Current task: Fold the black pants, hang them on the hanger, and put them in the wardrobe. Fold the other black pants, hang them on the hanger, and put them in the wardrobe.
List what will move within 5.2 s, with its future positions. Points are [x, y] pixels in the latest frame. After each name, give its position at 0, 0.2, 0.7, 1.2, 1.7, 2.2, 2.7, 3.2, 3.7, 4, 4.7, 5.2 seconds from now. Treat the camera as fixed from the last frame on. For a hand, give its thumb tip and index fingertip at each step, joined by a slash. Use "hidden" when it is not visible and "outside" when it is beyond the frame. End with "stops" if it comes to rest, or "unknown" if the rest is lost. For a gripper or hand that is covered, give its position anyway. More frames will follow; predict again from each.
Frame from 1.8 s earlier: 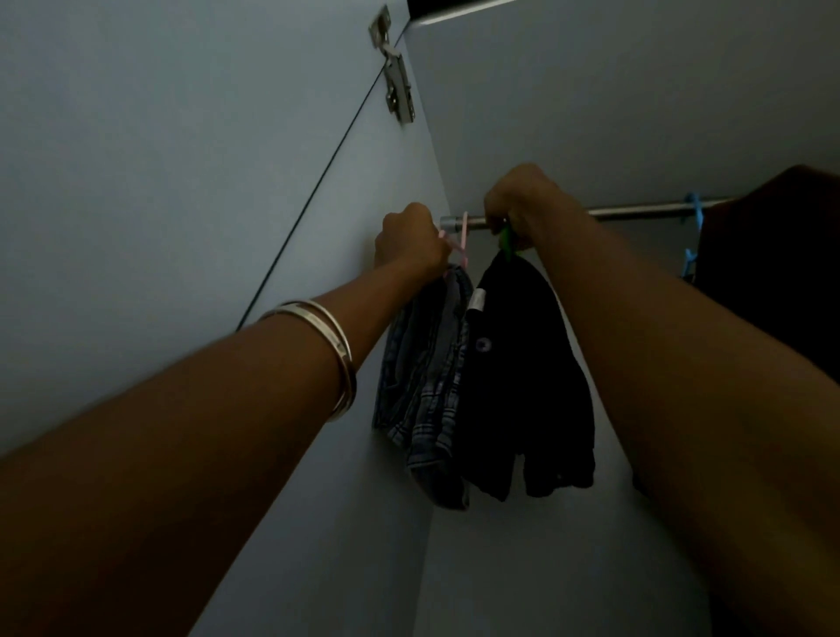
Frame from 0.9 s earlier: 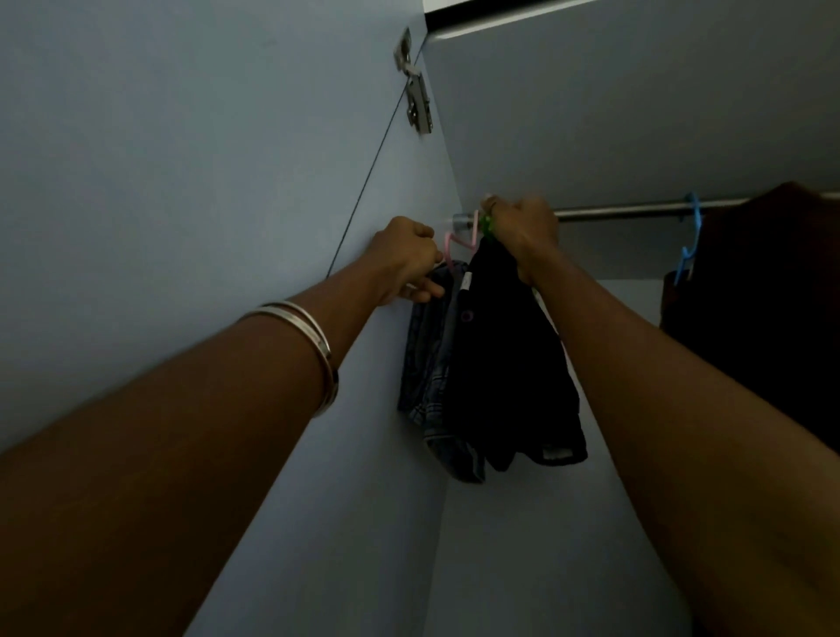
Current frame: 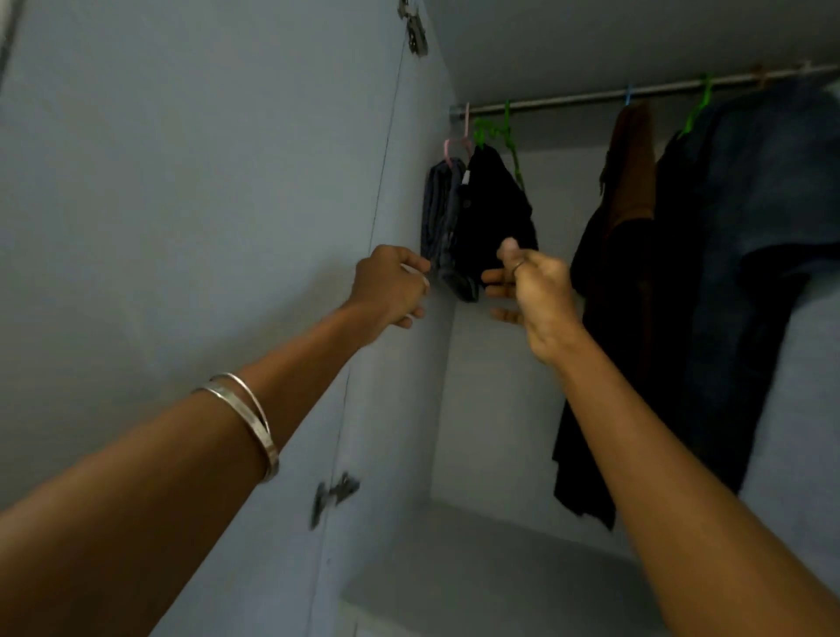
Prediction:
left hand: [419, 281]/[431, 267] [399, 361]/[417, 341] unknown
right hand: [503, 236]/[491, 253] [511, 331]/[492, 348] unknown

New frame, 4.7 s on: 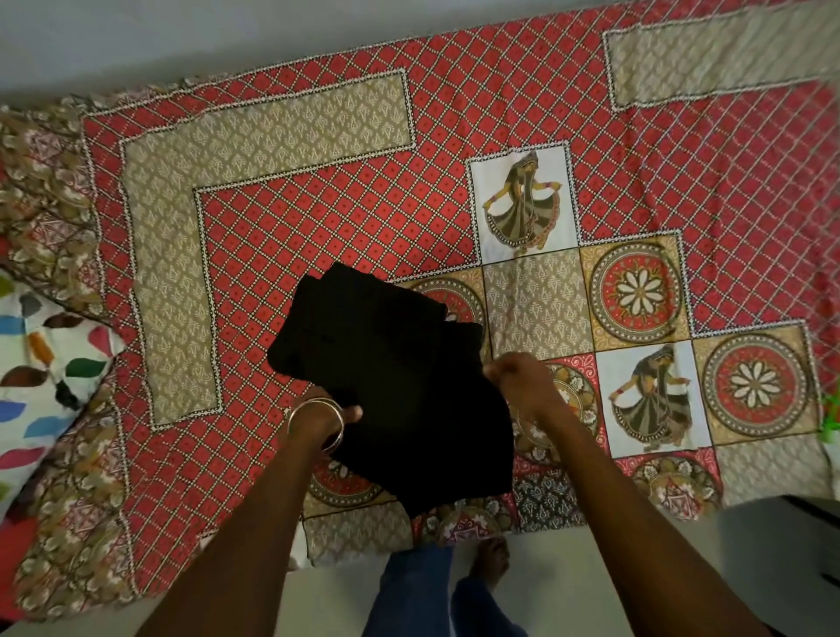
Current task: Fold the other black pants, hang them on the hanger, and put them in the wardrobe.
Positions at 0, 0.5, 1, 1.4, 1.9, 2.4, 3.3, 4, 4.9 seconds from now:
black pants: [400, 387] [404, 404] [405, 397] [412, 390] [459, 391] [576, 547] outside hidden hidden
left hand: [364, 407]/[317, 396] [438, 343]/[402, 310] [366, 329]/[357, 302] [367, 313]/[352, 311] [431, 337]/[430, 296] [632, 635]/[689, 602] unknown
right hand: [486, 371]/[490, 386] [467, 357]/[465, 342] [447, 344]/[466, 333] [480, 342]/[487, 330] [595, 386]/[615, 366] unknown

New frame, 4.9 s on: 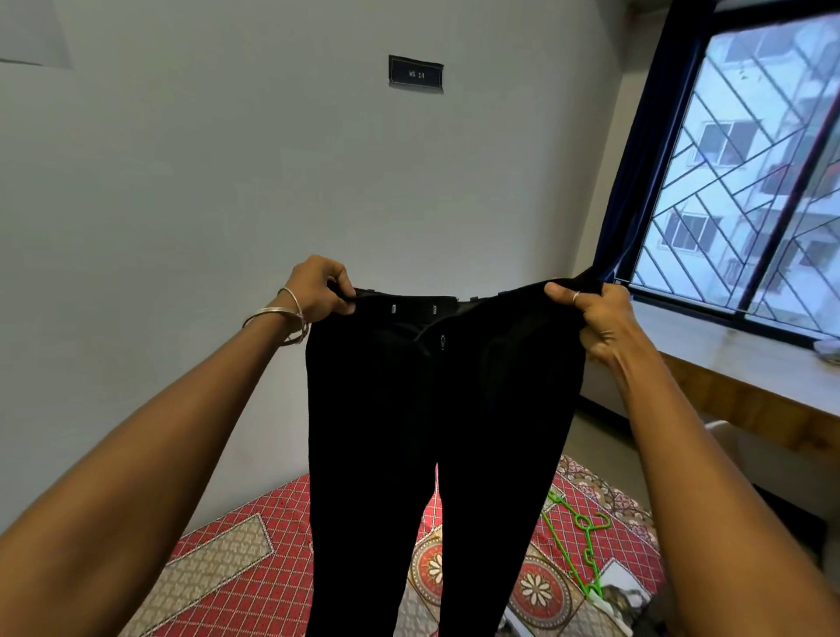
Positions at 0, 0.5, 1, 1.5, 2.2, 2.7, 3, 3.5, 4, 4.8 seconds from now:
black pants: [433, 440] [462, 423] [438, 408] [446, 398] [461, 408] [455, 399] [453, 397] [424, 382] [430, 375] [439, 388]
left hand: [349, 314]/[351, 301] [361, 311]/[363, 307] [378, 268]/[341, 248] [456, 268]/[442, 258] [467, 279]/[472, 271] [500, 260]/[482, 241] [500, 257]/[466, 254] [499, 218]/[462, 201] [504, 200]/[476, 169] [502, 177]/[476, 149]
right hand: [546, 290]/[552, 288] [566, 260]/[571, 262] [549, 273]/[558, 273] [463, 272]/[462, 259] [486, 277]/[473, 266] [488, 264]/[484, 255] [501, 264]/[500, 262] [472, 341]/[472, 331] [462, 380]/[455, 367] [480, 413]/[473, 403]

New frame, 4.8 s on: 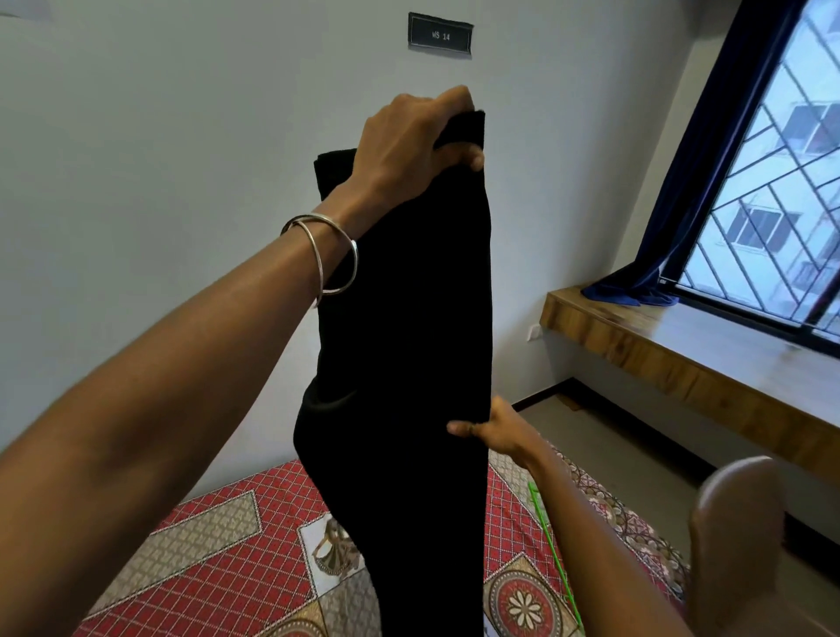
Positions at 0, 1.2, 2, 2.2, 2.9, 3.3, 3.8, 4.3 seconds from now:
black pants: [400, 401] [354, 589] [325, 623] [295, 618] outside outside outside outside
left hand: [485, 147]/[459, 110] outside outside [145, 636]/[148, 620] outside outside outside outside
right hand: [457, 429]/[452, 415] outside outside/[280, 597] outside outside [233, 621]/[225, 628] [148, 619]/[143, 619] outside

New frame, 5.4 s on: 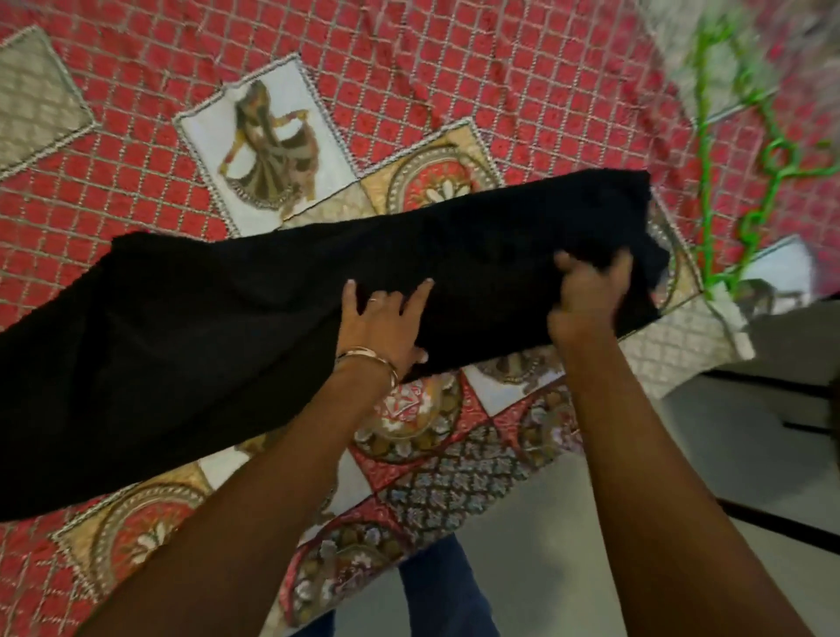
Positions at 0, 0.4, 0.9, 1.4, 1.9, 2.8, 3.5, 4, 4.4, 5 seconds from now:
black pants: [289, 322] [356, 307] [345, 309] [394, 293] [359, 310] [359, 311] [340, 316] [332, 327] [328, 318] [412, 312]
left hand: [426, 340]/[426, 274] [254, 232]/[206, 247] [482, 367]/[478, 306] [512, 359]/[557, 296] [462, 347]/[458, 289] [293, 227]/[233, 253] [349, 375]/[348, 342] [251, 391]/[266, 338] [285, 428]/[284, 368] [532, 327]/[564, 259]
right hand: [554, 255]/[594, 238] [550, 246]/[550, 236] [613, 274]/[593, 283] [756, 246]/[770, 238] [721, 318]/[731, 313] [578, 256]/[584, 226] [612, 273]/[580, 290] unknown

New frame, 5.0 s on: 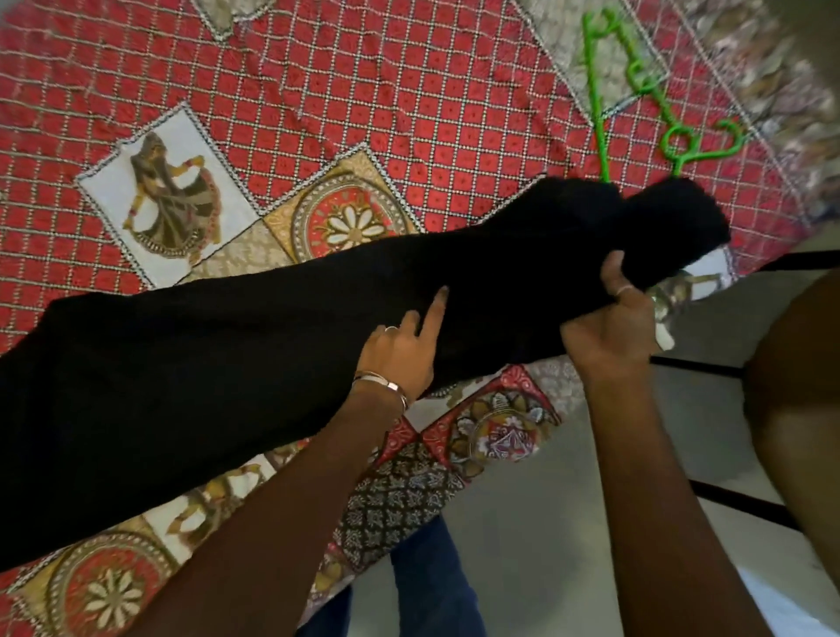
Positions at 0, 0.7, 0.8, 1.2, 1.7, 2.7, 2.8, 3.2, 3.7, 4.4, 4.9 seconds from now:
black pants: [289, 355] [300, 354] [299, 355] [323, 353] [317, 352] [301, 343] [306, 340] [245, 361] [185, 383] [202, 374] [251, 371]
left hand: [426, 349]/[440, 282] [448, 376]/[459, 333] [423, 316]/[418, 287] [358, 267]/[352, 253] [355, 286]/[348, 261] [145, 432]/[102, 470] [111, 455]/[77, 505] outside outside [211, 469]/[208, 416] [377, 393]/[380, 352]
right hand: [597, 245]/[578, 239] [580, 306]/[573, 314] [539, 318]/[541, 316] [572, 318]/[628, 312] [434, 270]/[439, 244] [397, 380]/[387, 346] [420, 371]/[418, 345] [189, 472]/[169, 433] [157, 487]/[133, 442] [330, 414]/[335, 385] [505, 355]/[497, 334]

